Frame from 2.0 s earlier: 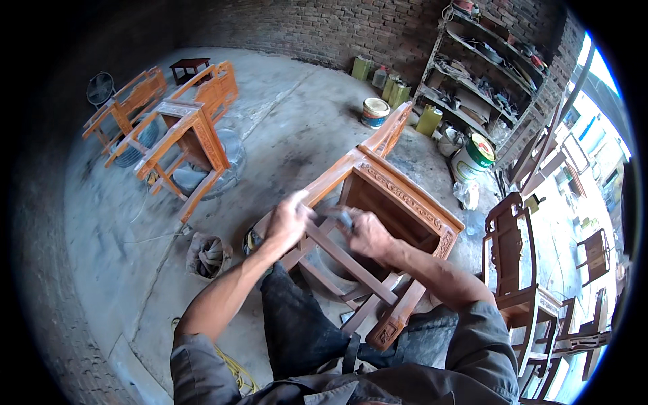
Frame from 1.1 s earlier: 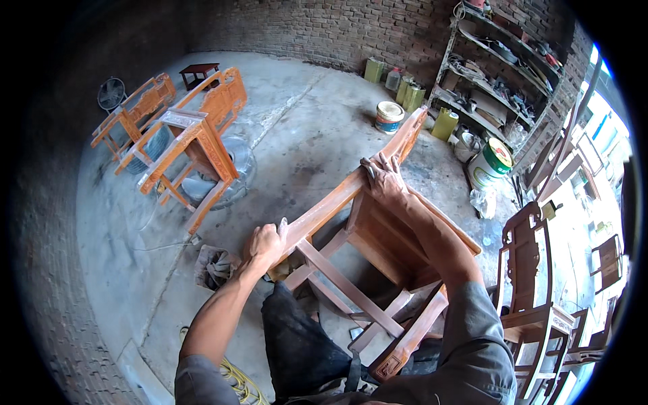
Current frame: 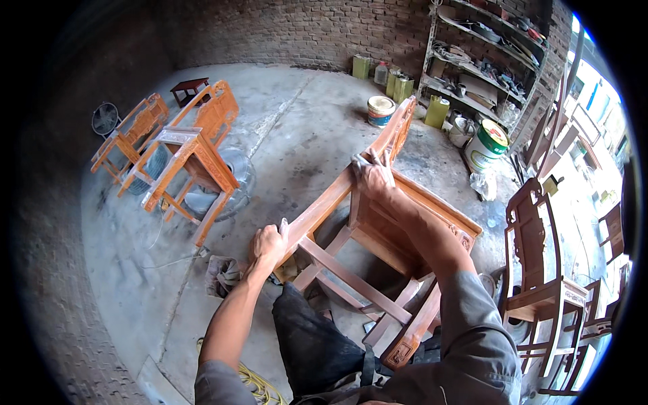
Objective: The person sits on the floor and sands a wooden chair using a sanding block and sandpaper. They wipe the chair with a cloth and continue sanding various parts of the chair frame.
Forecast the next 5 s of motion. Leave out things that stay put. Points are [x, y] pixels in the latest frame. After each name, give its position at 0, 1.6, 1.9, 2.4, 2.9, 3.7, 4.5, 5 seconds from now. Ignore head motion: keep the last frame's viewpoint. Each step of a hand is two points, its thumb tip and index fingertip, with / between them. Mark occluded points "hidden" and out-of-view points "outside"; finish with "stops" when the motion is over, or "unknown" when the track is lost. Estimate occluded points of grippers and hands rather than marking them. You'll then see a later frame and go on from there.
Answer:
carved wooden chair, partly sanded: [380, 223] [369, 223] [370, 234] [366, 225] [367, 224] [382, 218] [386, 226] [387, 227]
folded blue-grey sandpaper pad: [360, 163] [304, 228] [345, 190] [282, 260] [305, 223] [399, 184] [431, 313] [435, 305]
left hand: [285, 221]/[277, 234] [273, 214]/[273, 232] [267, 211]/[273, 230] [245, 225]/[279, 225] [238, 228]/[275, 229] [325, 214]/[306, 206] [315, 210]/[294, 206] [314, 209]/[293, 205]
right hand: [356, 175]/[351, 156] [322, 238]/[308, 219] [339, 220]/[328, 197] [299, 275]/[283, 254] [303, 250]/[290, 233] [406, 196]/[407, 175] [434, 335]/[419, 314] [427, 332]/[416, 316]

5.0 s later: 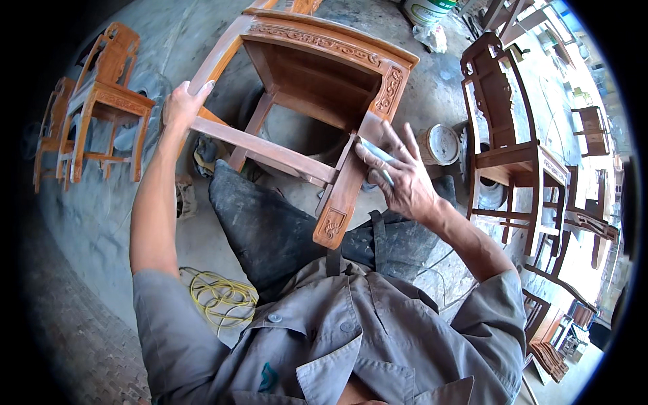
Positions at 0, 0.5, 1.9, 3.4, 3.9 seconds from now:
folded blue-grey sandpaper pad: [375, 157] [350, 201] [371, 195] [376, 125] [390, 78]
right hand: [372, 192]/[351, 173] [360, 229]/[339, 217] [368, 237]/[349, 214] [371, 133]/[368, 113] [381, 98]/[376, 78]

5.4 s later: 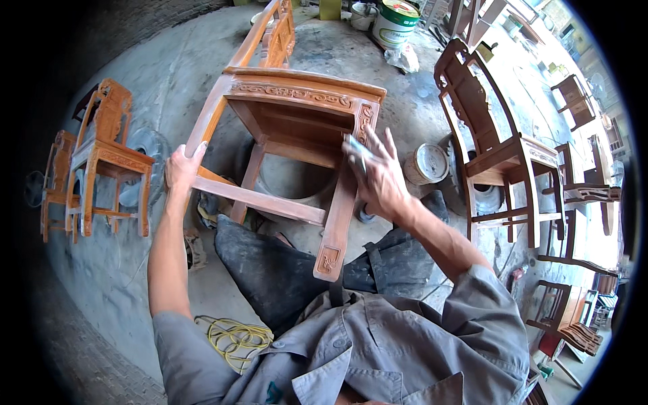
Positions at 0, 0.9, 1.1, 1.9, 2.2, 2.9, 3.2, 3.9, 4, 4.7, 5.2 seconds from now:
folded blue-grey sandpaper pad: [356, 151] [346, 237] [355, 194] [356, 200] [348, 229] [354, 262] [360, 282] [345, 274] [345, 266] [355, 269] [342, 282]
left hand: [203, 145]/[188, 154] [203, 143]/[188, 151] [203, 143]/[187, 150] [204, 144]/[188, 151] [204, 142]/[188, 149] [205, 142]/[186, 143] [204, 141]/[188, 145] [203, 141]/[185, 144] [203, 142]/[184, 144] [203, 142]/[181, 142] [201, 142]/[185, 145]
right hand: [352, 167]/[343, 152] [354, 249]/[335, 238] [355, 223]/[338, 211] [364, 210]/[349, 196] [358, 249]/[337, 228] [369, 276]/[334, 248] [366, 302]/[344, 262] [358, 286]/[336, 254] [359, 284]/[336, 249] [364, 286]/[335, 251] [356, 293]/[325, 264]

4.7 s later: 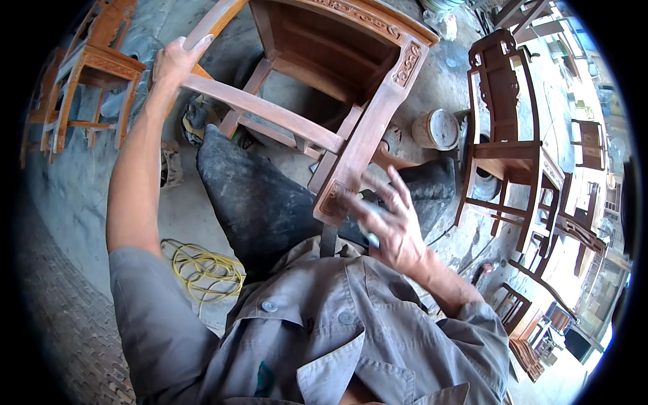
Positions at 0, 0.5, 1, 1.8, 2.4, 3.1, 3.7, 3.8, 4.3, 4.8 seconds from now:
folded blue-grey sandpaper pad: [360, 218] [343, 230] [351, 229] [379, 129] [400, 104] [388, 92] [407, 68] [396, 78] [425, 71] [391, 33]
left hand: [211, 41]/[184, 39] [209, 40]/[188, 44] [209, 40]/[187, 45] [209, 43]/[191, 53] stops
right hand: [363, 239]/[346, 192] [353, 246]/[332, 205] [357, 247]/[339, 198] [380, 150]/[381, 110] [399, 114]/[403, 86] [385, 102]/[395, 75] [398, 86]/[406, 59] [399, 89]/[405, 62] [426, 73]/[416, 53] [398, 49]/[385, 25]

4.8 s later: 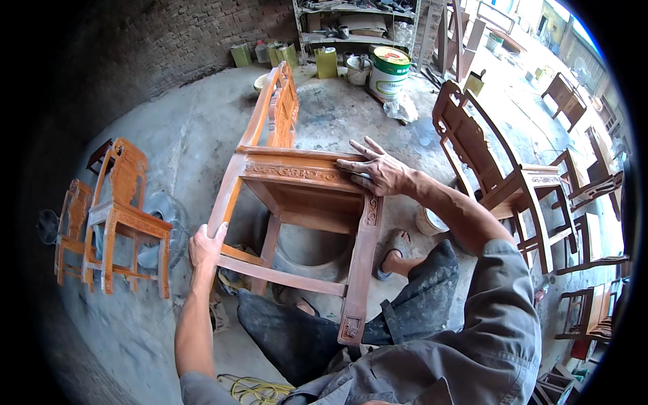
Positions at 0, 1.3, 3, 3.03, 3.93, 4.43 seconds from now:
carved wooden chair, partly sanded: [302, 197] [289, 198] [300, 200] [300, 201] [287, 197] [299, 196]
folded blue-grey sandpaper pad: [349, 171] [255, 156] [380, 162] [388, 161] [246, 146] [380, 158]
right hand: [360, 181]/[342, 166] [269, 169]/[253, 159] [384, 176]/[379, 157] [386, 177]/[381, 157] [245, 166]/[242, 150] [380, 178]/[368, 158]

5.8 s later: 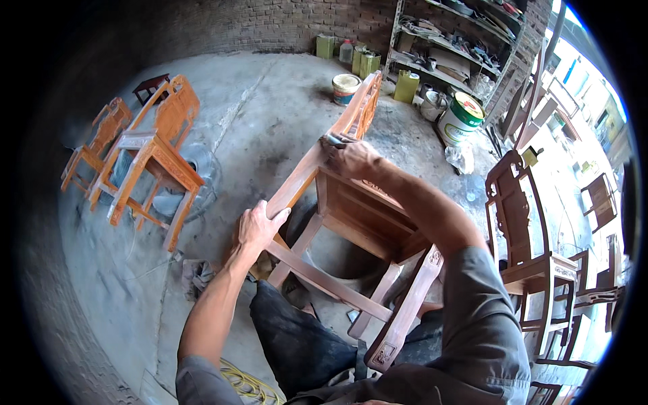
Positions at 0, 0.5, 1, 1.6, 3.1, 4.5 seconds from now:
folded blue-grey sandpaper pad: [334, 141] [336, 138] [375, 162] [462, 217] [423, 188] [438, 219]
left hand: [288, 212]/[266, 213] [294, 210]/[271, 210] [283, 209]/[266, 209] [278, 206]/[258, 207] [285, 207]/[264, 208] [279, 201]/[260, 204]
right hand: [339, 162]/[331, 141] [334, 158]/[328, 134] [386, 191]/[393, 196] [463, 234]/[464, 204] [424, 203]/[421, 190] [436, 231]/[439, 209]

